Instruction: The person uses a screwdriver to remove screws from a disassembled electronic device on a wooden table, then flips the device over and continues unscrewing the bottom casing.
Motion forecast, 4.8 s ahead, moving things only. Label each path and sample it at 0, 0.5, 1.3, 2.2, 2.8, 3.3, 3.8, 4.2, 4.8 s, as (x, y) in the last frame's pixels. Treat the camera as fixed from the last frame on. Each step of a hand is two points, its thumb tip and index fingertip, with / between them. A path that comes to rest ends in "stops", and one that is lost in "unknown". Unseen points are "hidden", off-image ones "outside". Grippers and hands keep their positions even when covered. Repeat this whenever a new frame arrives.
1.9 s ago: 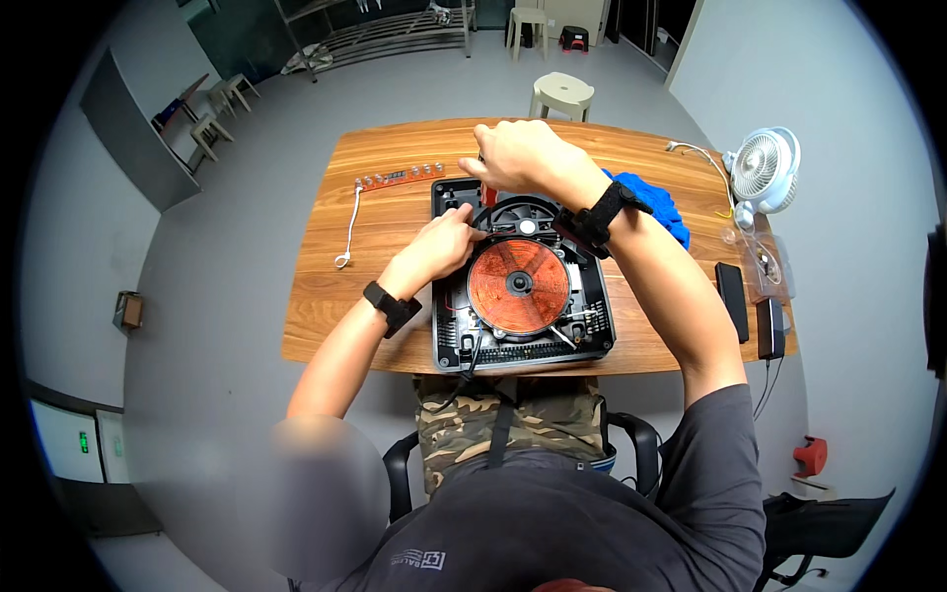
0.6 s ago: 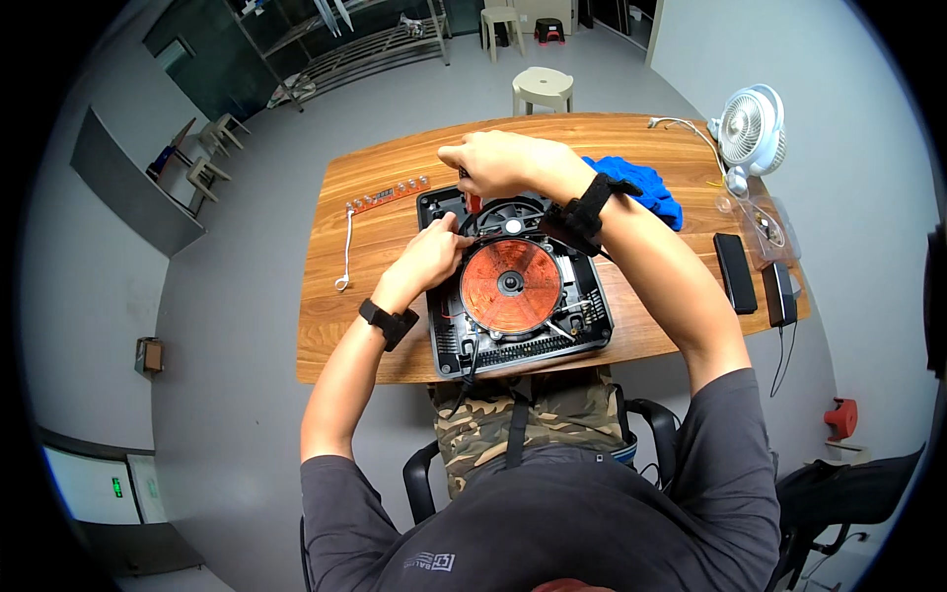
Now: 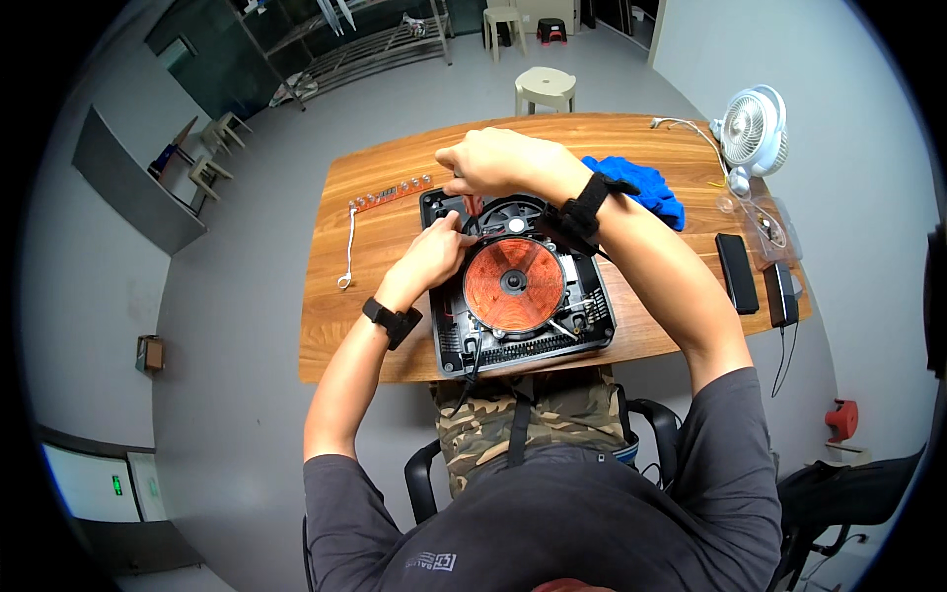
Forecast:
right hand: (449, 187)/(463, 172) (455, 178)/(453, 166) (462, 176)/(468, 157) (460, 183)/(465, 168) (473, 185)/(470, 168) (459, 185)/(463, 160) stops

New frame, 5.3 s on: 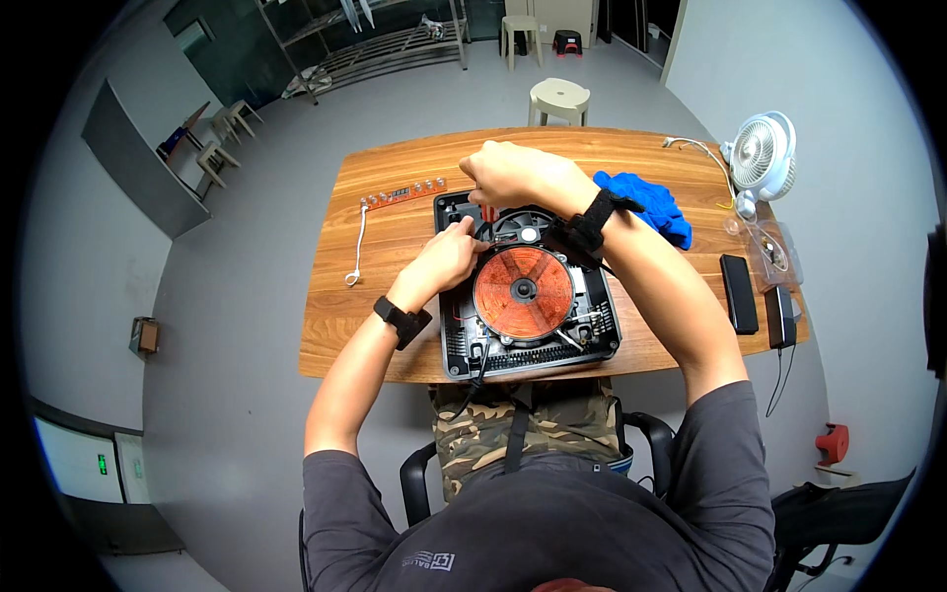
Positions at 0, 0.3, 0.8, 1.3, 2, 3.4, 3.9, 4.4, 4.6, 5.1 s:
red and black screwdriver: (487, 212) (486, 212) (488, 213) (490, 212) (489, 213) (484, 203) (502, 200) (586, 226) (603, 244) (628, 270)
left hand: (470, 255)/(486, 244) (471, 254)/(485, 244) (472, 255)/(486, 245) (471, 256)/(481, 243) (421, 254)/(429, 244) (490, 217)/(488, 208) (503, 217)/(497, 203) (562, 222)/(563, 211) (560, 236)/(565, 217) (446, 243)/(440, 235)
right hand: (475, 197)/(486, 181) (477, 202)/(492, 186) (480, 205)/(495, 189) (492, 200)/(499, 193) (492, 196)/(497, 199) (480, 202)/(500, 186) (507, 200)/(524, 184) (584, 237)/(596, 226) (600, 256)/(611, 246) (623, 280)/(632, 271)

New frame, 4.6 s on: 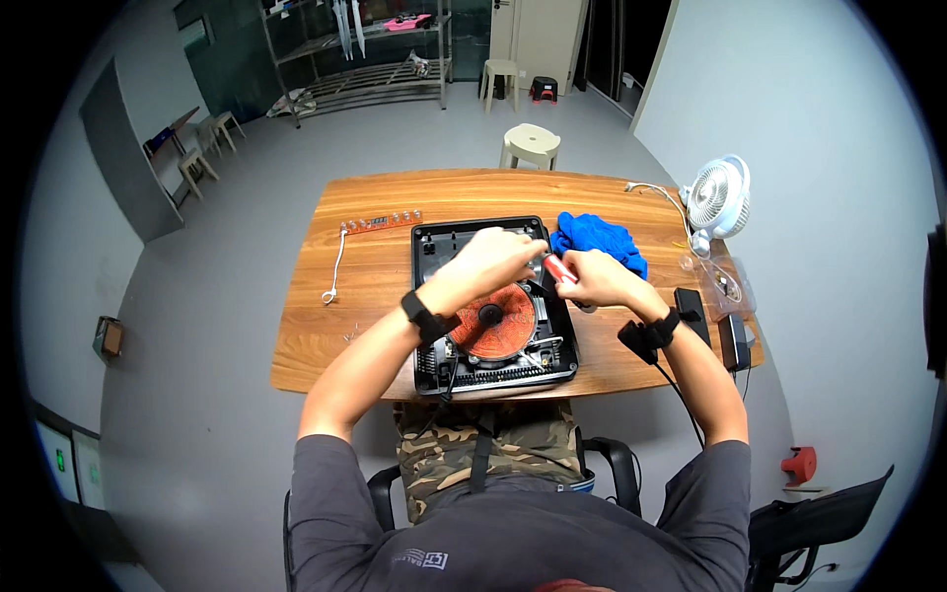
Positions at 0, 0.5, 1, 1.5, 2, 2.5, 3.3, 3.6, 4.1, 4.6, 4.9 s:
red and black screwdriver: (564, 275) (585, 302) (577, 303) (583, 312) stops
orange circuit board strip with white cable: (380, 222) (380, 222) (380, 222) (380, 222) (380, 222) (380, 222) (378, 225) (379, 227) (378, 221) (357, 185) (412, 182)
left hand: (525, 267)/(530, 250) (419, 271)/(414, 263) (430, 297)/(427, 292) (431, 311)/(430, 300) (430, 308)/(426, 301) (429, 309)/(424, 302) (353, 236)/(361, 217) (352, 232)/(362, 225) (350, 230)/(356, 221) (328, 195)/(335, 185) (376, 198)/(390, 180)
right hand: (560, 287)/(571, 278) (581, 312)/(590, 305) (573, 312)/(587, 304) (561, 284)/(577, 289) (551, 283)/(567, 294) (548, 283)/(563, 295) (547, 285)/(558, 297) stops

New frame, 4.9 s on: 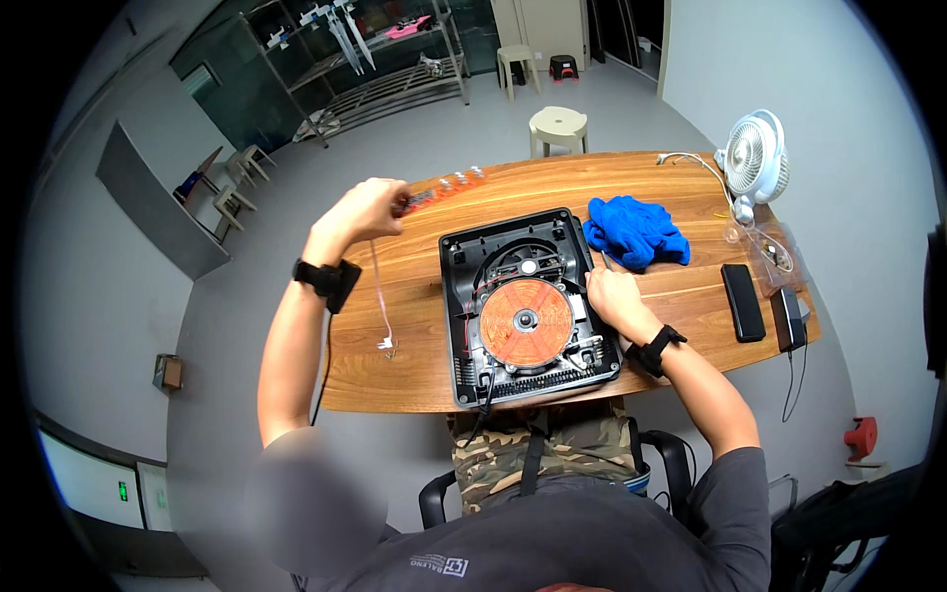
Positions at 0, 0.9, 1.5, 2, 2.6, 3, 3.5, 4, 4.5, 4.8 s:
orange circuit board strip with white cable: (429, 195) (515, 231) stops
left hand: (395, 218)/(406, 197) (481, 249)/(486, 236) (478, 246)/(482, 239) (480, 251)/(484, 242) (456, 237)/(456, 229) (456, 261)/(454, 241) stops
right hand: (585, 275)/(596, 287) (582, 278)/(595, 290) (582, 277)/(595, 290) (572, 245)/(576, 229) (567, 239)/(559, 219) stops

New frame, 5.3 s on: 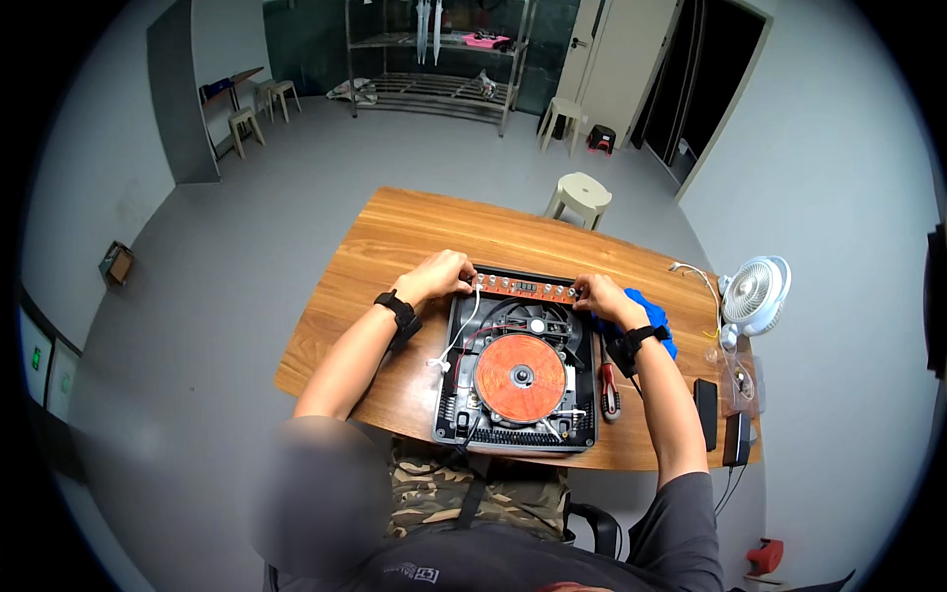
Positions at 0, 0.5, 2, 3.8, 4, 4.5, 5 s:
left hand: (468, 292)/(472, 276) (461, 318)/(457, 314) (459, 377)/(458, 369) (468, 376)/(458, 374) (469, 375)/(459, 374) (473, 378)/(467, 365) (474, 380)/(470, 373)

